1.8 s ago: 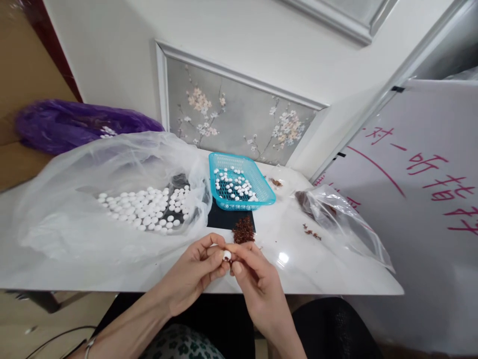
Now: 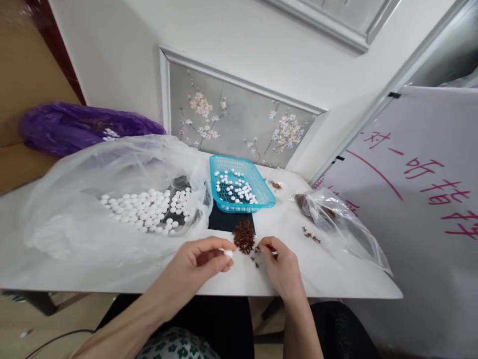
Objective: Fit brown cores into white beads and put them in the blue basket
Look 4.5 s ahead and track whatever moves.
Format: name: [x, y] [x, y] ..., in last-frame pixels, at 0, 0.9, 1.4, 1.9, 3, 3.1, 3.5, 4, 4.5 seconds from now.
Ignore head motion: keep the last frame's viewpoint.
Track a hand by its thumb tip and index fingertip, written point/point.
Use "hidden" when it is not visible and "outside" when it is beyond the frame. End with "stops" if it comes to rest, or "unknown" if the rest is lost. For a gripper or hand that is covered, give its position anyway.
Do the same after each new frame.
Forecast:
left hand: [231, 258]/[234, 252] [230, 248]/[233, 249] [227, 244]/[229, 249] [229, 246]/[230, 249] [229, 256]/[232, 252] stops
right hand: [264, 246]/[260, 251] [246, 248]/[241, 251] [254, 245]/[247, 250] [254, 253]/[248, 257] [240, 262]/[236, 263] [239, 262]/[236, 261] [237, 263]/[235, 266] [237, 264]/[234, 267] [237, 264]/[234, 269]

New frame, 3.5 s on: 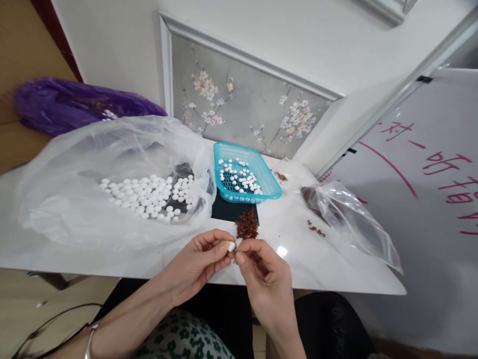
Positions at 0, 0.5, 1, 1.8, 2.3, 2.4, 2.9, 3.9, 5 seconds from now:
white bead: [231, 246] [231, 245] [232, 247] [232, 253] [233, 256] [234, 255] [234, 252] [238, 260] [254, 268]
left hand: [231, 244]/[232, 243] [232, 245]/[231, 243] [233, 247]/[231, 245] [235, 252]/[231, 237] [236, 256]/[232, 246] [237, 257]/[232, 247] [234, 249]/[235, 241] [245, 264]/[244, 264] [251, 274]/[260, 271]
right hand: [240, 253]/[237, 256] [240, 254]/[236, 257] [240, 254]/[236, 259] [237, 256]/[225, 243] [238, 259]/[224, 252] [239, 257]/[225, 253] [241, 259]/[231, 244] [277, 255]/[269, 250] [265, 252]/[257, 248]

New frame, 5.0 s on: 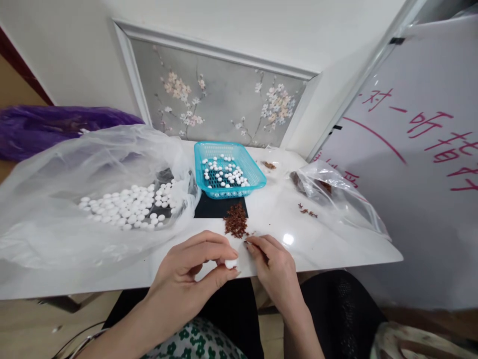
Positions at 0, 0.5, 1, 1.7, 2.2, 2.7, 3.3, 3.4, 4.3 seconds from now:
left hand: [229, 270]/[236, 266] [205, 166]/[218, 157] unknown
right hand: [253, 245]/[246, 242] [251, 241]/[246, 243] [256, 243]/[252, 243] [236, 245]/[235, 253] [218, 249]/[215, 260] [220, 249]/[216, 262] [216, 249]/[213, 260] [215, 248]/[214, 259] [255, 235]/[255, 241]

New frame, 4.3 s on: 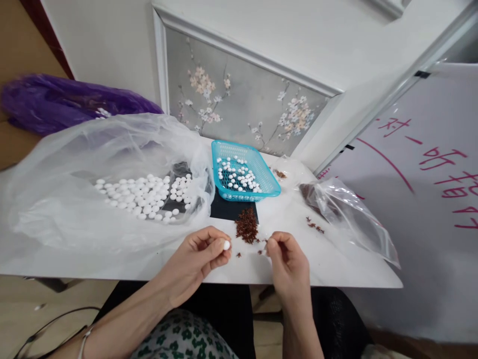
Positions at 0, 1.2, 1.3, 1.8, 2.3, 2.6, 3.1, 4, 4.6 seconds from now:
white bead: [226, 244] [227, 242] [227, 244] [227, 250] [227, 249] [227, 248] [225, 247] [230, 255] [233, 261]
small brown core: hidden hidden hidden [236, 252] [232, 248] [231, 245] [229, 245] [232, 258] [234, 267]
left hand: [227, 240]/[226, 246] [229, 238]/[230, 240] [230, 240]/[231, 242] [228, 246]/[230, 247] [229, 244]/[230, 247] [227, 246]/[227, 247] [228, 244]/[224, 239] [238, 255]/[227, 244] [235, 260]/[229, 241]
right hand: [270, 241]/[269, 247] [267, 245]/[266, 254] [264, 248]/[261, 258] [242, 250]/[241, 258] [233, 252]/[233, 267] [231, 250]/[230, 261] [230, 246]/[227, 243] [235, 253]/[234, 266] [237, 266]/[228, 259]

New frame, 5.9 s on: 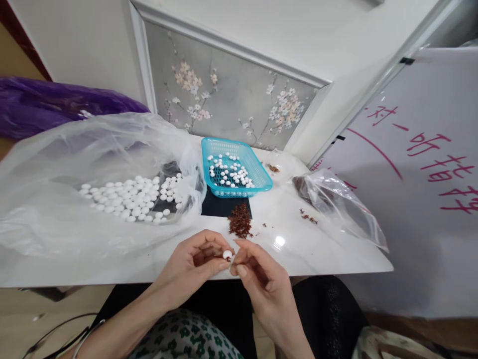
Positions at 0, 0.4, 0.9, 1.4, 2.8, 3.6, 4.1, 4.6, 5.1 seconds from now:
white bead: hidden hidden hidden hidden [208, 237] [213, 242] [212, 244] [213, 247] [216, 246]
left hand: [231, 260]/[229, 253] [228, 257]/[228, 251] [230, 164]/[229, 149] [154, 206]/[161, 208] [209, 246]/[209, 237] [216, 249]/[215, 243] [215, 249]/[213, 244] [216, 254]/[213, 251] [221, 251]/[219, 250]
right hand: [240, 266]/[232, 247] [254, 257]/[245, 245] [271, 235]/[264, 232] [234, 250]/[228, 254] [240, 245]/[240, 253] [225, 243]/[224, 254] [225, 243]/[223, 257] [222, 243]/[225, 256] [222, 241]/[225, 252]

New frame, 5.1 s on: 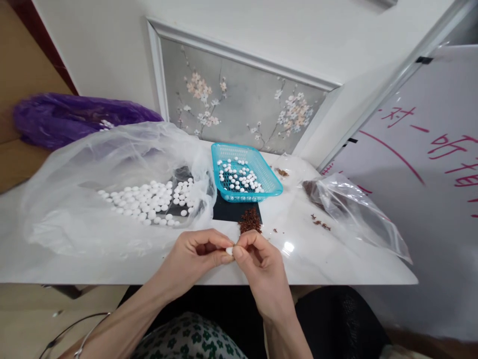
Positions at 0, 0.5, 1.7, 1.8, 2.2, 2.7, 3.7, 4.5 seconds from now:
white bead: hidden hidden hidden hidden hidden [183, 208] [239, 245] [241, 246]
left hand: [235, 255]/[233, 254] [235, 260]/[232, 237] [237, 257]/[235, 249] [236, 255]/[236, 246] [175, 204]/[185, 205] [181, 209]/[185, 214] [242, 249]/[243, 243] [240, 249]/[242, 246]
right hand: [235, 246]/[238, 256] [239, 260]/[224, 248] [240, 262]/[226, 252] [239, 256]/[226, 251] [260, 186]/[256, 174] [271, 232]/[264, 234] [263, 247]/[263, 255] [255, 247]/[253, 256]

